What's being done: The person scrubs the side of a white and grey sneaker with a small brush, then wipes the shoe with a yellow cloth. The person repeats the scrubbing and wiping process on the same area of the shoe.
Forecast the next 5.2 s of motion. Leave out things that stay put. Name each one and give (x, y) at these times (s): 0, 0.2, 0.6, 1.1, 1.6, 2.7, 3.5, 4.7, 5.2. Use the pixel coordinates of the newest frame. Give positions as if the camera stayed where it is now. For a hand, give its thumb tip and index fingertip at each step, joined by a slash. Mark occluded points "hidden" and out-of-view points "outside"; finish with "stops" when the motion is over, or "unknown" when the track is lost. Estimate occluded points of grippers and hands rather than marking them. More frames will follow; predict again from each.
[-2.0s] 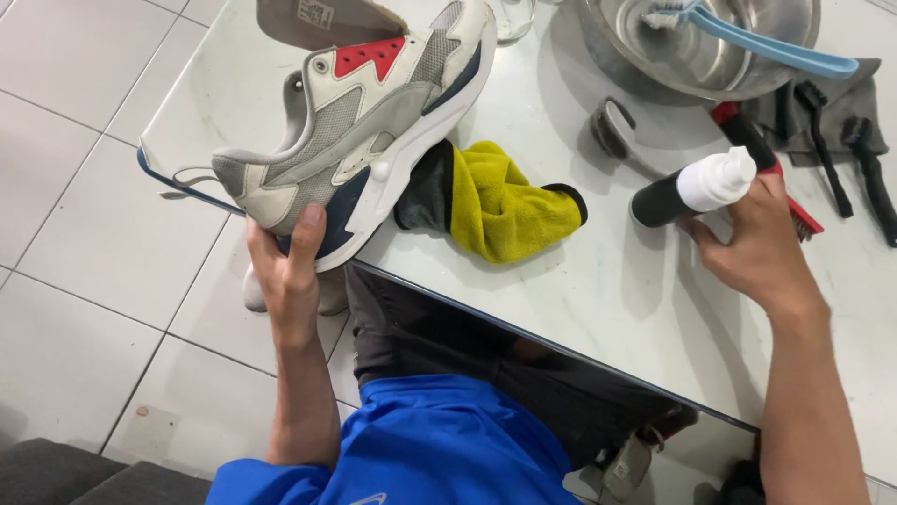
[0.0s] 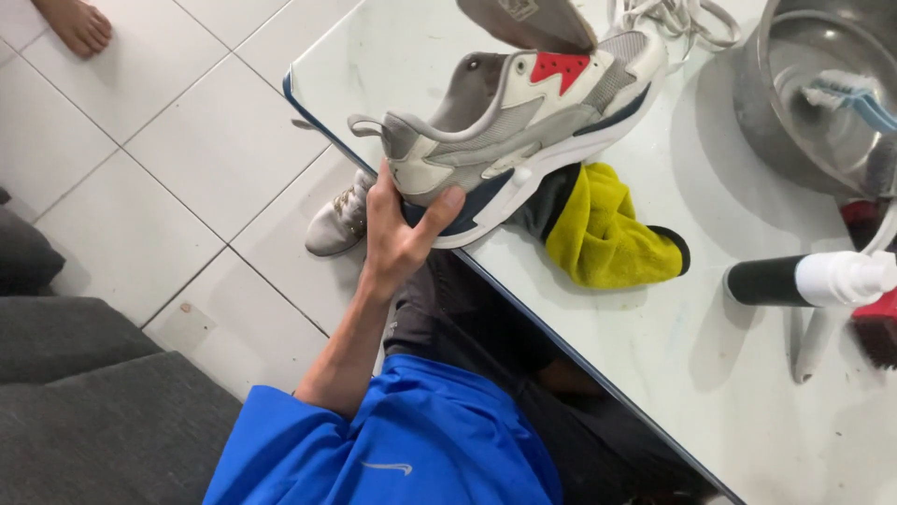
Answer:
white and grey sneaker: (519, 133) (522, 136) (524, 143) (527, 133) (528, 136) (512, 127) (506, 103) (501, 105) (504, 111)
small thin black brush: hidden (803, 270) (611, 164) (579, 191) (614, 159) (597, 151) (595, 113) (603, 123) (628, 128)
left hand: (462, 195)/(427, 138) (459, 194)/(437, 147) (442, 194)/(437, 156) (441, 187)/(441, 154) (444, 187)/(444, 153) (428, 175)/(428, 133) (416, 160)/(418, 120) (417, 155)/(420, 128) (436, 152)/(429, 110)

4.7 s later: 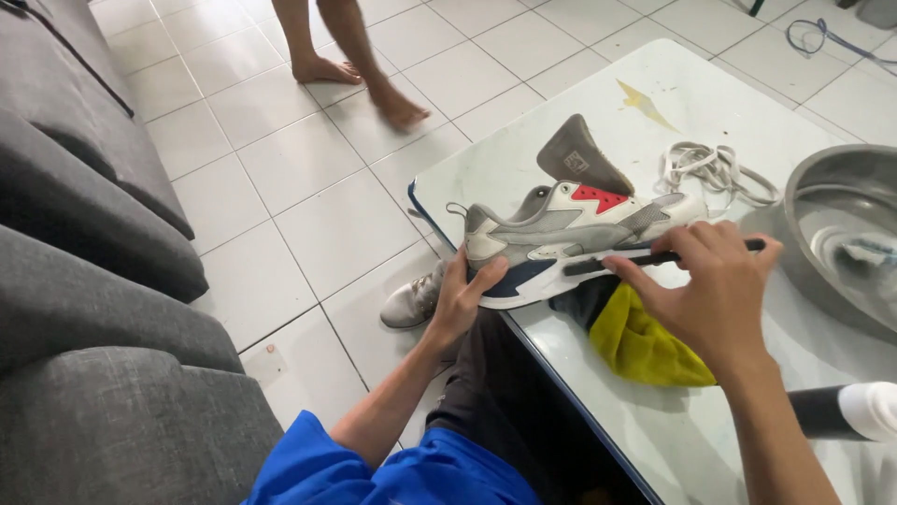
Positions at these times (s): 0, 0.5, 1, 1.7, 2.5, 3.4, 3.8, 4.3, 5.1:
white and grey sneaker: (572, 236) (574, 241) (595, 237) (598, 253) (598, 259) (592, 256) (591, 255) (594, 258) (599, 263)
small thin black brush: (652, 258) (668, 265) (685, 283) (691, 296) (689, 302) (677, 303) (657, 309) (682, 305) (670, 308)
left hand: (502, 261)/(506, 243) (517, 261)/(515, 232) (537, 254)/(532, 224) (542, 275)/(539, 234) (538, 282)/(537, 248) (545, 278)/(535, 238) (547, 279)/(534, 239) (534, 284)/(530, 247) (536, 286)/(536, 263)
right hand: (611, 263)/(658, 265) (620, 265)/(673, 263) (643, 274)/(693, 288) (635, 283)/(694, 299) (642, 289)/(693, 306) (628, 294)/(678, 304) (612, 303)/(668, 312) (637, 293)/(685, 311) (623, 304)/(674, 316)

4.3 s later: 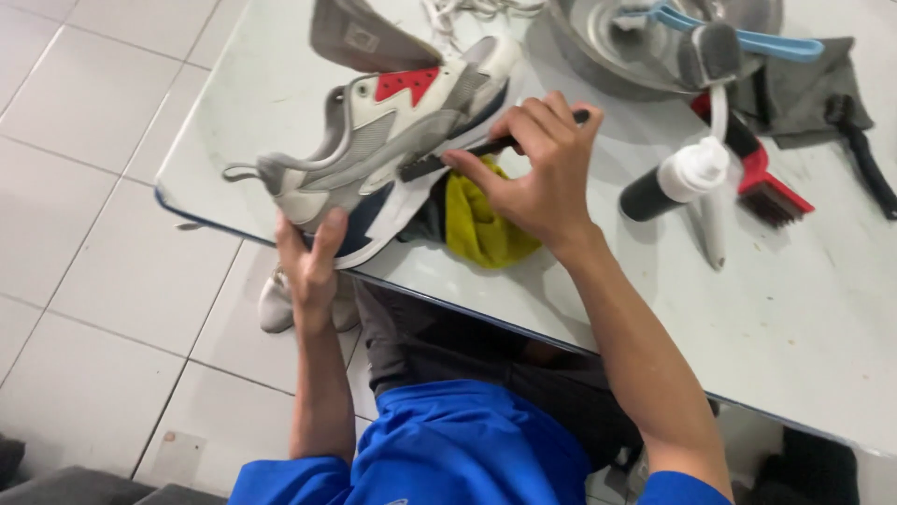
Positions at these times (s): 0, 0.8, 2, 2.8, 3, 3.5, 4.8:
small thin black brush: (486, 147) (477, 157) (466, 174) (484, 155) (471, 170) (491, 155) (482, 158)
left hand: (339, 210)/(316, 168) (338, 212)/(329, 185) (340, 215)/(329, 184) (334, 217)/(321, 178) (336, 218)/(327, 182) (340, 220)/(329, 185) (332, 216)/(320, 177)
right hand: (440, 159)/(493, 151) (435, 179)/(486, 162) (425, 195)/(479, 176) (438, 171)/(490, 159) (428, 193)/(476, 172) (444, 169)/(501, 161) (432, 178)/(489, 161)

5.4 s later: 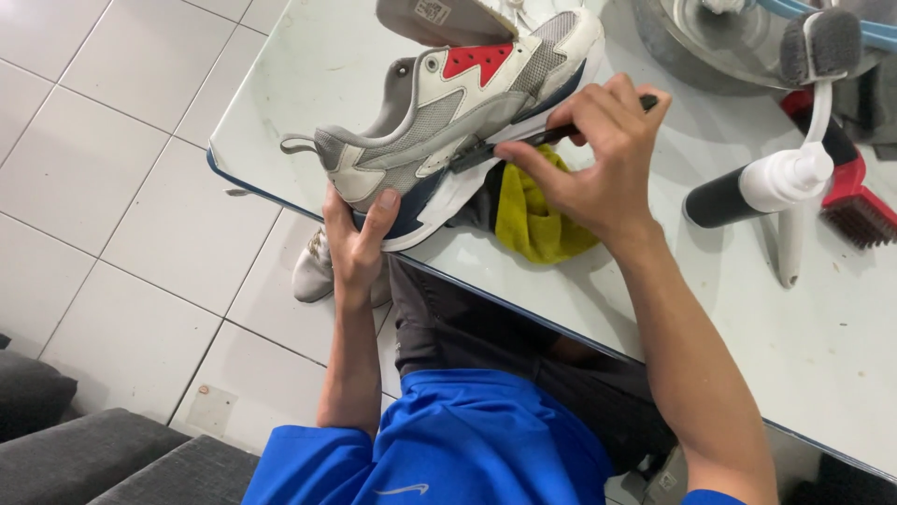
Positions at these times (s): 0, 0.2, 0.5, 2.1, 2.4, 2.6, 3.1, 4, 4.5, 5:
small thin black brush: (549, 135) (545, 143) (522, 162) hidden hidden hidden hidden (577, 112) (559, 129) (555, 124)
left hand: (390, 189)/(381, 149) (392, 194)/(384, 154) (397, 193)/(388, 159) (412, 184)/(383, 133) (409, 181)/(379, 128) (411, 174)/(384, 118) (407, 174)/(398, 136) (395, 169)/(391, 140) (392, 169)/(386, 131) (390, 165)/(373, 126)
right hand: (492, 157)/(552, 143) (489, 166)/(551, 150) (472, 191)/(536, 164) unknown

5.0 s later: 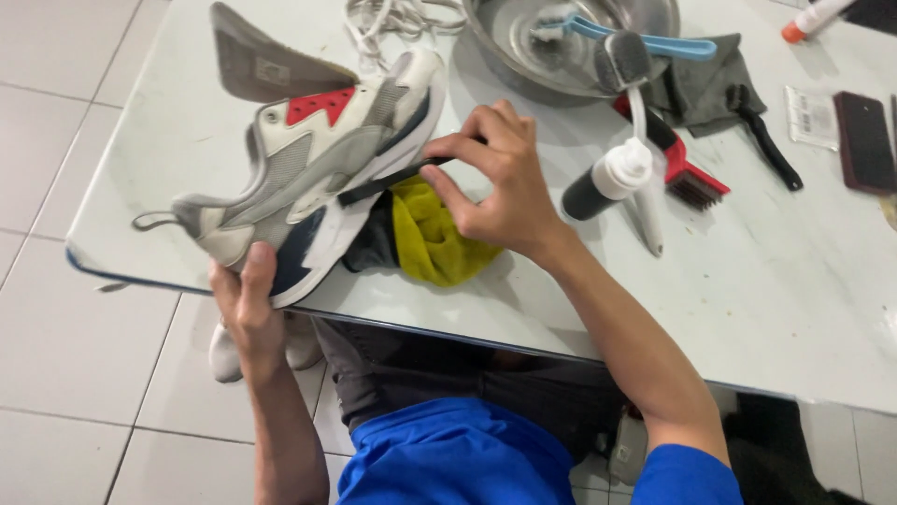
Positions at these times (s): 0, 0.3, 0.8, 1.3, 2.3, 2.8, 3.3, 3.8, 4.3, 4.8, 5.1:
white and grey sneaker: (311, 171) (317, 171) (320, 171) (323, 170) (328, 171) (324, 172) (316, 171) (322, 152) (316, 162) (327, 156) (333, 166)
small thin black brush: (416, 170) (410, 174) (416, 164) (399, 184) (420, 171) (415, 190) (416, 180) (428, 164) (422, 168) (425, 163) (414, 181)
left hand: (265, 239)/(241, 202) (279, 234)/(244, 194) (274, 235)/(246, 196) (265, 241)/(261, 209) (268, 243)/(259, 206) (275, 243)/(239, 196) (292, 248)/(249, 202) (296, 231)/(253, 183) (283, 230)/(250, 183) (295, 227)/(259, 181) (296, 236)/(267, 190)
right hand: (426, 168)/(427, 161) (417, 173)/(419, 168) (417, 168)/(419, 163) (406, 182)/(409, 172) (412, 182)/(422, 169) (410, 192)/(427, 187) (389, 192)/(431, 177) (399, 181)/(446, 171) (404, 173)/(439, 170) (403, 171)/(440, 157) (392, 194)/(425, 175)

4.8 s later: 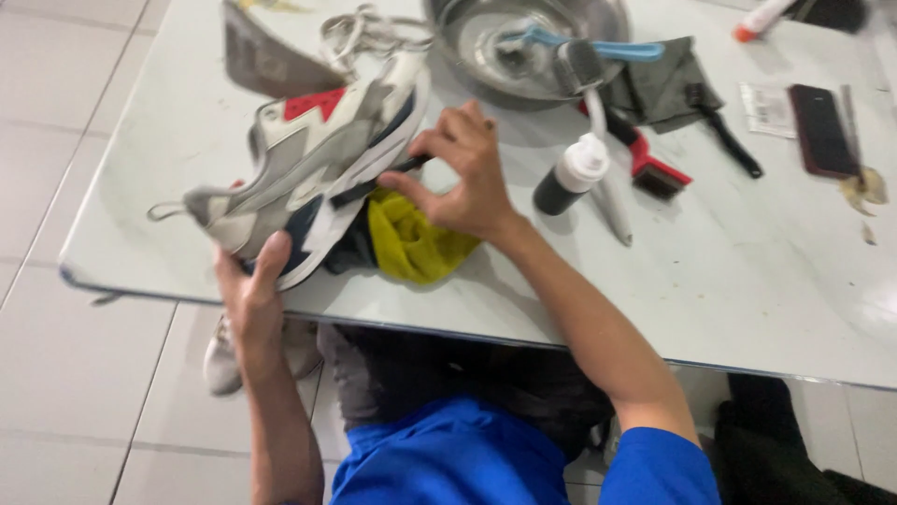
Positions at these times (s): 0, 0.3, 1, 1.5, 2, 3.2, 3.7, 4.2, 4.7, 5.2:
white and grey sneaker: (308, 168) (314, 177) (318, 189) (324, 190) (326, 195) (331, 191) (335, 196) (334, 200) stops
small thin black brush: (402, 171) (392, 188) (412, 181) (403, 201) (400, 216) (404, 193) (420, 184) (414, 193) (395, 222) (412, 193)
left hand: (279, 236)/(244, 195) (279, 244)/(252, 203) (299, 250)/(251, 211) (301, 257)/(251, 214) (305, 263)/(247, 214) (293, 260)/(247, 206) (303, 264)/(252, 213) (305, 267)/(253, 217) (302, 268)/(249, 220) (292, 269)/(249, 217)
right hand: (381, 180)/(416, 165) (372, 201)/(402, 182) (384, 199)/(416, 184) (377, 217)/(409, 201) (377, 226)/(411, 212) (379, 211)/(412, 190) (386, 198)/(424, 188) (381, 213)/(418, 198) (370, 236)/(406, 215) (373, 222)/(414, 199)

